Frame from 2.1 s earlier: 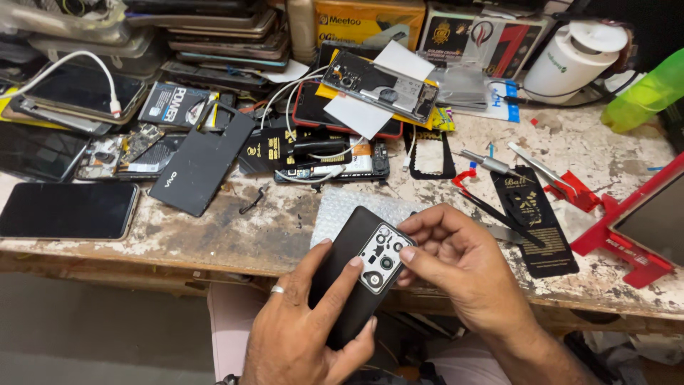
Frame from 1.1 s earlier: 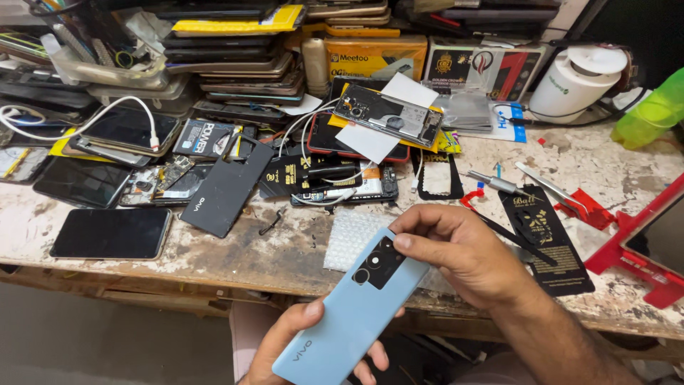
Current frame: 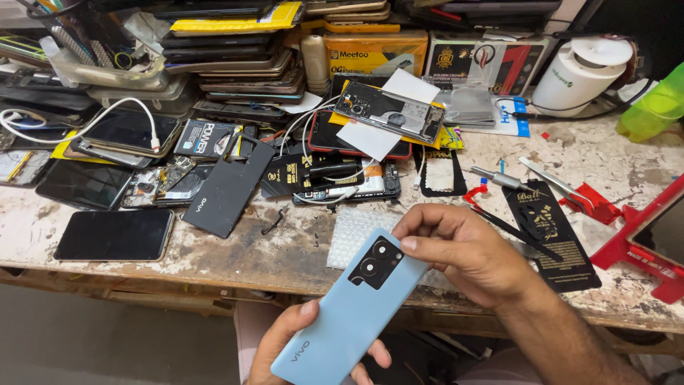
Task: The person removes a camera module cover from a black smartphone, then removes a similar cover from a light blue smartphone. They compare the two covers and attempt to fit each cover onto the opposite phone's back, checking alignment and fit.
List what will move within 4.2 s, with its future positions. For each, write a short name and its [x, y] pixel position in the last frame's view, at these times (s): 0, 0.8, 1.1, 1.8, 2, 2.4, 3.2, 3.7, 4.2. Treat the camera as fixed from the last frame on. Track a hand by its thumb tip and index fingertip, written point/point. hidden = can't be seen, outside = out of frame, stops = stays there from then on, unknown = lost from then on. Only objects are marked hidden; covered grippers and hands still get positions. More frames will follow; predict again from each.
light blue Vivo phone back panel (black inside): [347, 313] [344, 317] [334, 315] [340, 307] [341, 304] [355, 310] [359, 330] [377, 337] [390, 340]
black camera module cover with lens rings: [377, 263] [374, 267] [430, 211] [499, 231] [472, 242] [468, 249] [476, 288] [405, 292] [402, 293]
left hand: [309, 300]/[371, 297] [306, 304]/[364, 297] [299, 307]/[356, 280] [300, 294]/[375, 273] [310, 302]/[378, 281] [344, 333]/[372, 272] [333, 299]/[410, 288] [358, 296]/[414, 293] [370, 305]/[420, 324]
right hand: [408, 242]/[396, 240] [410, 245]/[398, 238] [461, 197]/[453, 193] [539, 224]/[532, 217] [512, 231]/[504, 229] [507, 240]/[494, 237] [508, 276]/[508, 264] [427, 272]/[423, 266] [413, 271]/[419, 268]

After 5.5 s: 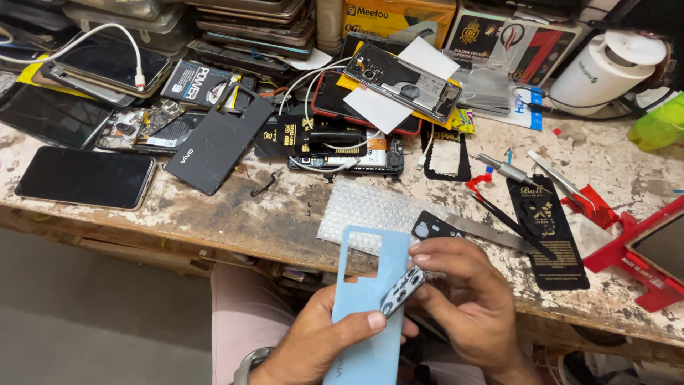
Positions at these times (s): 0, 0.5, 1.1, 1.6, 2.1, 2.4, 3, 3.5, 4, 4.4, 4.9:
light blue Vivo phone back panel (black inside): [368, 305] [365, 307] [363, 319] [364, 315] [374, 336] [375, 336] [378, 344] [380, 333] [380, 329] [381, 328] [379, 323]
black camera module cover with lens rings: [402, 291] [392, 298] [382, 309] [390, 314] [383, 294] [383, 295] [381, 304] [395, 291] [400, 283] stops
left hand: [377, 319]/[399, 300] [370, 311]/[398, 307] [346, 281]/[386, 302] [341, 275]/[387, 288] [350, 292]/[388, 277] [353, 296]/[387, 282] [356, 297]/[402, 299] [402, 316]/[393, 266] [374, 294]/[381, 266] [377, 294]/[382, 275] [374, 291]/[381, 276]
right hand: [414, 293]/[420, 264] [386, 336]/[404, 274] [388, 350]/[388, 294] [389, 358]/[388, 301] [380, 333]/[404, 275] [378, 334]/[406, 271] [378, 343]/[401, 287] [418, 333]/[412, 294] [423, 300]/[403, 290] [429, 290]/[406, 287] [425, 289]/[409, 281]

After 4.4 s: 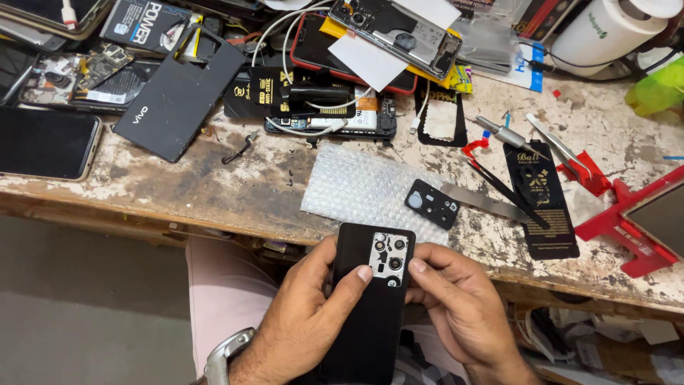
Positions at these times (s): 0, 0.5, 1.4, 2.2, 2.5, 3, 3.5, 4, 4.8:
light blue Vivo phone back panel (black inside): [369, 304] [366, 298] [356, 295] [354, 303] [351, 305] [345, 309] [344, 302] [317, 315] [317, 307]
black camera module cover with lens rings: [389, 259] [386, 254] [375, 249] [371, 259] [372, 261] [371, 269] [363, 267] [323, 273] [327, 281]
left hand: [365, 271]/[370, 249] [362, 267]/[368, 250] [356, 263]/[359, 243] [352, 254]/[357, 248] [351, 254]/[358, 252] [349, 257]/[359, 255] [342, 248]/[346, 234] [324, 240]/[353, 215] [327, 253]/[348, 225]
right hand: [419, 263]/[394, 260] [414, 261]/[397, 253] [392, 264]/[392, 245] [397, 247]/[394, 245] [403, 252]/[394, 241] [402, 255]/[393, 243] [393, 274]/[379, 240] [332, 295]/[343, 229] [330, 311]/[345, 248]

